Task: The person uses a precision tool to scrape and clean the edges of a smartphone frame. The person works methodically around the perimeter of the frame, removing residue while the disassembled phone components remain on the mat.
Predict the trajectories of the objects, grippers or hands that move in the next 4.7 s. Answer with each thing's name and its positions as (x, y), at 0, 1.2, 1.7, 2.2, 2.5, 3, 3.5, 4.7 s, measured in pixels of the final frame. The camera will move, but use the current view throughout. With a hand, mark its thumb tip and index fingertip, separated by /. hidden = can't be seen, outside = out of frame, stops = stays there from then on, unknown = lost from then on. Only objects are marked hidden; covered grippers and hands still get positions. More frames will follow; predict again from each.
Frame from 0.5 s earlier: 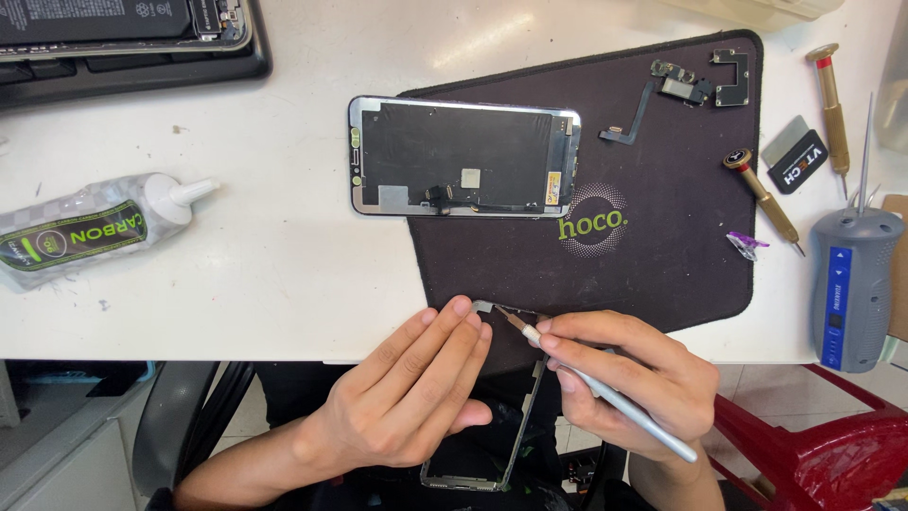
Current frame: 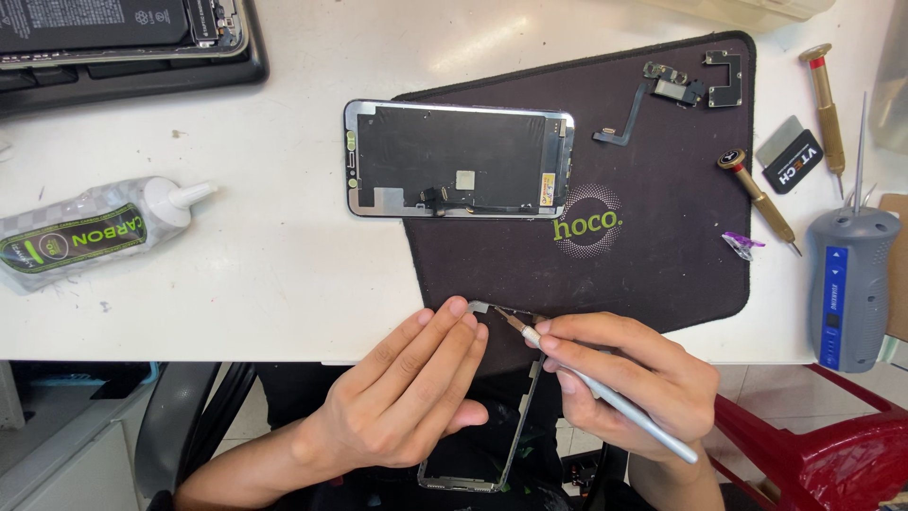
silver precision knife: (596, 385) (583, 397) (589, 389) (585, 388) (586, 386) (577, 390) (591, 388) (597, 354)
left hand: (495, 411)/(482, 331) (494, 406)/(482, 329) (492, 404)/(481, 329) (491, 402)/(481, 328) (492, 402)/(481, 328) (490, 399)/(479, 327) (487, 400)/(478, 329) (484, 393)/(481, 336)
right hand: (555, 357)/(555, 334) (544, 362)/(541, 337) (547, 357)/(543, 328) (537, 357)/(536, 334) (540, 356)/(539, 331) (529, 358)/(527, 334) (534, 359)/(528, 332) (543, 349)/(521, 323)

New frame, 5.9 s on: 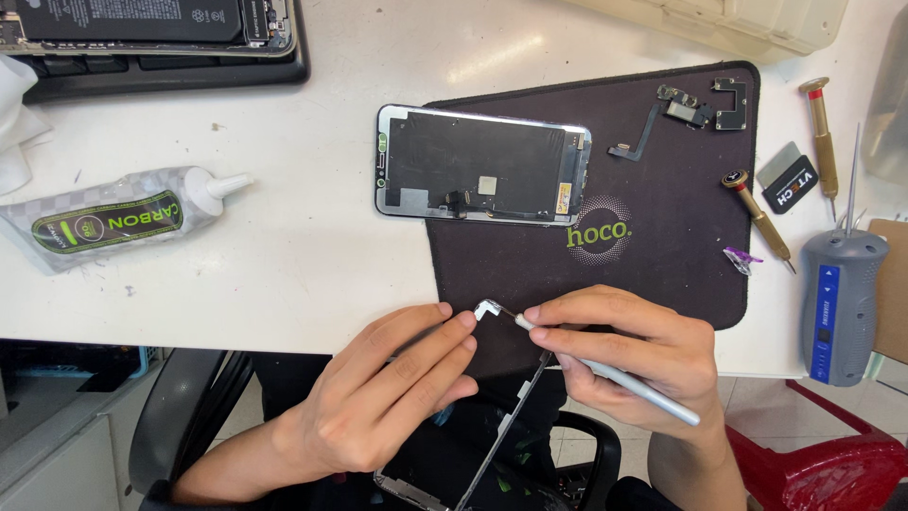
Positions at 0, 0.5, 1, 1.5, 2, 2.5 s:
silver precision knife: (602, 368) (607, 344) (611, 304) (607, 313) (607, 347) (571, 419)
thin smartphone bezel frame: (465, 409) (456, 409) (443, 410) stops
left hand: (477, 381)/(465, 337) (464, 363)/(463, 330) (453, 362)/(460, 325) (455, 359)/(459, 324) (455, 363)/(459, 328) (463, 361)/(462, 327)
right hand: (549, 351)/(542, 332) (560, 337)/(540, 316) (560, 315)/(534, 298) (557, 321)/(532, 303) (555, 341)/(533, 316) (529, 360)/(523, 341)

